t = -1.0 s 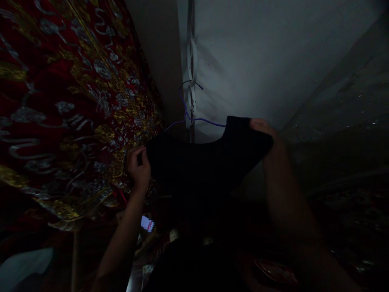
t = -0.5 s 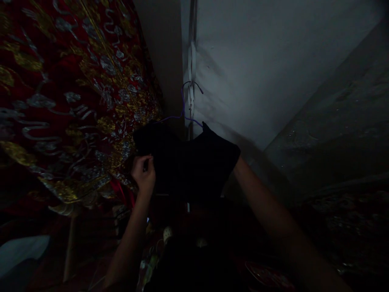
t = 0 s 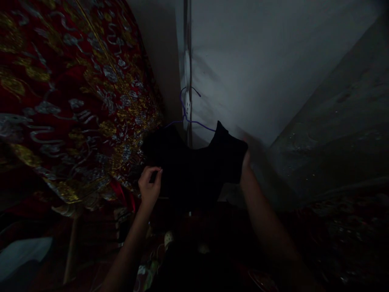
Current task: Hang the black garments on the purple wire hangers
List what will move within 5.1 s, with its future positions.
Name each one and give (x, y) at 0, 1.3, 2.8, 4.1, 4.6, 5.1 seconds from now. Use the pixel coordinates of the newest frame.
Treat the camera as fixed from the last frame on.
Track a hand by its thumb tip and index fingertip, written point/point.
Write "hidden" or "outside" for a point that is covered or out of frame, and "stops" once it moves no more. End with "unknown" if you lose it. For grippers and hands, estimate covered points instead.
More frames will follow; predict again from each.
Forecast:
black garment: (193, 172) (152, 214) (193, 179) (195, 167) (193, 169) (191, 169)
purple wire hanger: (185, 120) (154, 164) (178, 167) (194, 119) stops
left hand: (161, 170)/(161, 170) (161, 161)/(171, 163) (184, 173)/(186, 177) (177, 149)/(168, 143) (182, 166)/(179, 163) (186, 178)/(182, 176)

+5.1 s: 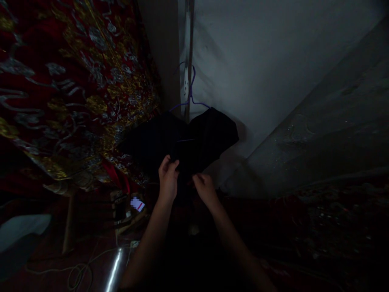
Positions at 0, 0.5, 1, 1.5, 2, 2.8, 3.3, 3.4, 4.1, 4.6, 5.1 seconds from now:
black garment: (185, 154) (186, 155) (198, 154) (198, 148) (189, 152) (186, 156) (181, 151) (181, 151) (172, 188) (179, 189) (178, 185)
left hand: (179, 161)/(175, 160) (183, 175)/(184, 173) (193, 183)/(195, 182) (194, 173)/(194, 171) (190, 135)/(193, 133) (194, 135)/(198, 137) (116, 130)/(119, 133) unknown
right hand: (194, 176)/(192, 183) (194, 178)/(195, 189) (197, 176)/(196, 185) (196, 141)/(193, 150) (198, 130)/(195, 139) (200, 135)/(199, 144) (193, 171)/(195, 180) (189, 178)/(192, 187) (174, 166)/(178, 171) (184, 159)/(177, 158) (197, 143)/(197, 136)

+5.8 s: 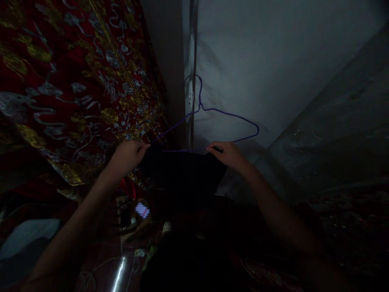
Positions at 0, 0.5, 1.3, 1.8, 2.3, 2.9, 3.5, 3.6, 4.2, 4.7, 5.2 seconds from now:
black garment: (179, 178) (169, 174) (199, 159) (187, 159) (192, 158) (188, 187) (179, 164) (177, 162) (192, 153) (190, 152) (190, 156)
purple wire hanger: (201, 116) (195, 116) (193, 111) (192, 112) (194, 111) (180, 143) (155, 108) (166, 105) (187, 103) (182, 108) (182, 108)
left hand: (149, 145)/(146, 153) (162, 127)/(166, 123) (165, 124)/(170, 124) (165, 118)/(171, 117) (167, 120)/(168, 120) (193, 143)/(198, 141) (162, 110)/(160, 117) (170, 105)/(169, 112) (192, 108)/(188, 116) (176, 124)/(178, 122) (193, 189)/(193, 189)
right hand: (207, 148)/(205, 151) (197, 151)/(196, 155) (252, 126)/(252, 124) (218, 141)/(209, 149) (243, 141)/(227, 142) (215, 203)/(208, 193) (232, 141)/(231, 135) (232, 140)/(229, 137) (198, 173)/(197, 174) (191, 168)/(192, 177) (193, 184)/(195, 194)

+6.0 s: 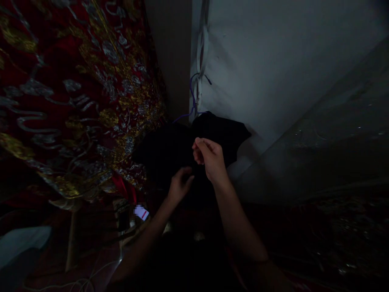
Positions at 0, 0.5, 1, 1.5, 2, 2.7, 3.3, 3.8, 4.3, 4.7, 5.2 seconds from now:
black garment: (185, 158) (186, 154) (190, 173) (213, 188) (184, 183) (188, 170) (200, 170) (212, 166) (207, 164) (197, 163) (169, 194)
purple wire hanger: (194, 112) (194, 112) (194, 112) (194, 112) (194, 112) (194, 112) (204, 115) (195, 113) (195, 112) (186, 103) (172, 129)
left hand: (192, 174)/(191, 168) (170, 129)/(170, 130) (174, 159)/(173, 165) (207, 173)/(206, 170) (160, 183)/(155, 187) (152, 148)/(154, 150) (173, 131)/(180, 126) (171, 122)/(172, 124) (168, 124)/(170, 122) (193, 103)/(192, 105) (179, 136)/(182, 138)
right hand: (194, 136)/(192, 148) (193, 147)/(193, 155) (200, 164)/(198, 167) (212, 167)/(211, 171) (201, 147)/(198, 149) (218, 149)/(219, 155) (243, 144)/(258, 122) unknown

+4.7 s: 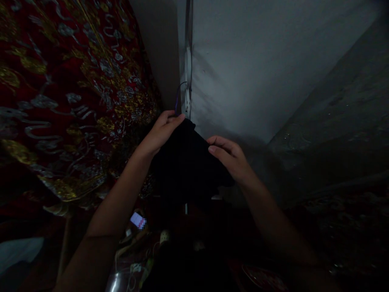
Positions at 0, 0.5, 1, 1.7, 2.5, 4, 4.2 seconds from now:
black garment: (185, 166) (157, 195) (189, 171) (197, 167) (187, 157) (186, 162) (188, 161)
purple wire hanger: (177, 112) (164, 136) (196, 124) (191, 118) stops
left hand: (181, 112)/(181, 114) (168, 142)/(171, 144) (170, 141)/(176, 131) (185, 168)/(192, 154) (194, 182)/(187, 170) (195, 185)/(192, 177) (193, 170)/(187, 156)
right hand: (208, 142)/(205, 144) (216, 153)/(207, 137) (244, 142)/(246, 149) (238, 138)/(238, 146) (196, 177)/(199, 181) (196, 135)/(196, 141) (193, 140)/(194, 147)

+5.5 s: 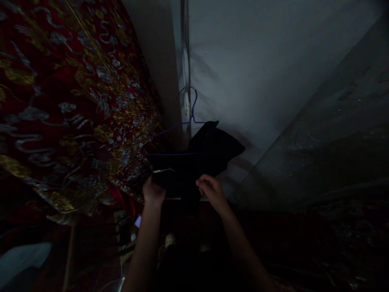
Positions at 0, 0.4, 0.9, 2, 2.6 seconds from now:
black garment: (191, 170) (200, 211) (190, 192) (201, 171) (203, 171)
right hand: (196, 181)/(199, 186) (197, 189)/(193, 191) (203, 150)/(207, 158) (246, 140)/(249, 149) (243, 141)/(243, 155)

